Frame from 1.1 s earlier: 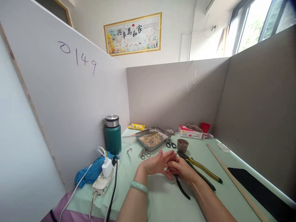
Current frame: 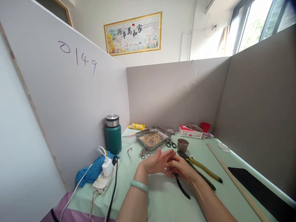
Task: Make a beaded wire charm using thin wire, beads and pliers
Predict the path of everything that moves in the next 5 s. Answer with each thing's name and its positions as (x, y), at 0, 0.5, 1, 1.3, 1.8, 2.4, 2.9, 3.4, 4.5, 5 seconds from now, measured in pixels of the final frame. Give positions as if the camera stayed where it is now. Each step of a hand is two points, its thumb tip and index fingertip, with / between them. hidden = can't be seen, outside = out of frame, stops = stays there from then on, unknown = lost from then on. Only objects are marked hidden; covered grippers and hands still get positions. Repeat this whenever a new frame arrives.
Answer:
left hand: (160, 147)/(177, 151) (159, 147)/(176, 151) (158, 147)/(175, 150) (157, 146)/(172, 148) (158, 146)/(171, 147) (167, 151)/(167, 152) (172, 155)/(169, 157) (170, 156)/(168, 158) (169, 156)/(168, 153) (169, 155)/(166, 155)
right hand: (168, 164)/(166, 161) (168, 163)/(166, 161) (169, 163)/(167, 161) (169, 160)/(169, 160) (168, 160)/(168, 156) (172, 155)/(171, 154) (170, 156)/(170, 157) stops

